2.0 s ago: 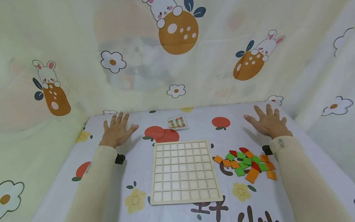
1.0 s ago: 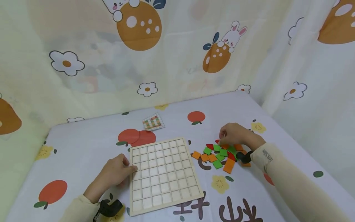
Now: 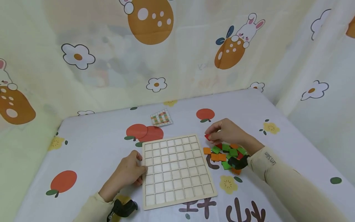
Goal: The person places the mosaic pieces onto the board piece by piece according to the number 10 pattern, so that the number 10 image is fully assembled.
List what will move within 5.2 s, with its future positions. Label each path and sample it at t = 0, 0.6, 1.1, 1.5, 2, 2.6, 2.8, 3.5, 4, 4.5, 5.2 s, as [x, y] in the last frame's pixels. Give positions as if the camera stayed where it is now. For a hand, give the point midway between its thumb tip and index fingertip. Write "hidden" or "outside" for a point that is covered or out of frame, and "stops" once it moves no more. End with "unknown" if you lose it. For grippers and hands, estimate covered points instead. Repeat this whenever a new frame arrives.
red quarter-circle tile: [207, 136] [187, 143] [188, 145] [185, 147] [188, 146] stops
orange square tile: [207, 150] [207, 150] [207, 150] [207, 150] [207, 150] [207, 150] [207, 150] [201, 143] [183, 144] [181, 147] [181, 146]
right hand: [213, 135] [193, 142] [192, 145] [191, 146] [210, 134] [217, 147] [214, 150] [207, 141] [190, 140] [188, 143] [187, 143]

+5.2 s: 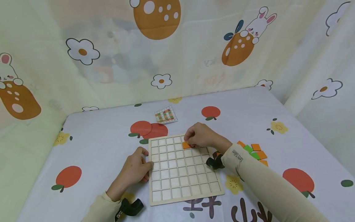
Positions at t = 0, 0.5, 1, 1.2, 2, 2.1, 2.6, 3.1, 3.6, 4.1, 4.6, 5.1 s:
red quarter-circle tile: [224, 144] [224, 144] [224, 144] [224, 143] [221, 139] [218, 139] [196, 140] [187, 141] [181, 143] [179, 146] stops
right hand: [192, 141] [215, 133] [229, 143] [229, 143] [225, 139] [222, 138] [203, 136] [193, 136] [187, 139] stops

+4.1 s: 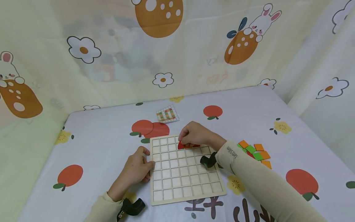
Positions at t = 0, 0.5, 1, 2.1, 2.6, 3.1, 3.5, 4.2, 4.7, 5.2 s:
green square tile: [236, 147] [236, 147] [236, 147] [236, 147] [238, 147] [238, 148] [238, 149] [223, 147] [203, 149] [199, 149]
right hand: [187, 141] [186, 142] [186, 140] [241, 148] [244, 152] [245, 152] [244, 151] [228, 144] [210, 145] [205, 145]

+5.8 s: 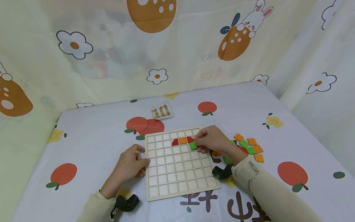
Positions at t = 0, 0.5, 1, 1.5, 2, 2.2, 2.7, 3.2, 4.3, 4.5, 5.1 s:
green square tile: [217, 144] [217, 144] [217, 144] [215, 142] [214, 142] [213, 142] [215, 142] [215, 142] [213, 141] [207, 139] [184, 145]
right hand: [199, 141] [199, 141] [218, 135] [222, 143] [219, 143] [218, 142] [219, 141] [220, 142] [217, 138] [212, 136] [191, 141]

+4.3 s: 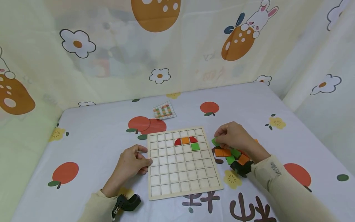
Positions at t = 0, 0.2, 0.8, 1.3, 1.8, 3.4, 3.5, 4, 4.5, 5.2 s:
green square tile: [215, 141] [209, 139] [186, 145] [181, 147] [179, 148] stops
right hand: [219, 139] [214, 136] [193, 141] [188, 143] [186, 145] [184, 141] [186, 140] [223, 140] [224, 152] [222, 149]

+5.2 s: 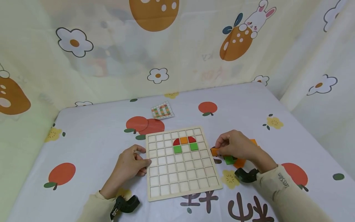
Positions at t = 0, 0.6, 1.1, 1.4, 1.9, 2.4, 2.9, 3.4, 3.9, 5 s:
orange square tile: [215, 152] [200, 151] [197, 153] [197, 154] [196, 155] [196, 154] [196, 154] [196, 154] [196, 154] hidden
orange square tile: hidden hidden hidden hidden hidden hidden [225, 153] [222, 153] [215, 151] [186, 154]
right hand: [220, 149] [207, 146] [205, 148] [204, 149] [204, 150] [213, 145] [229, 152] [229, 153] [219, 148] [193, 149]

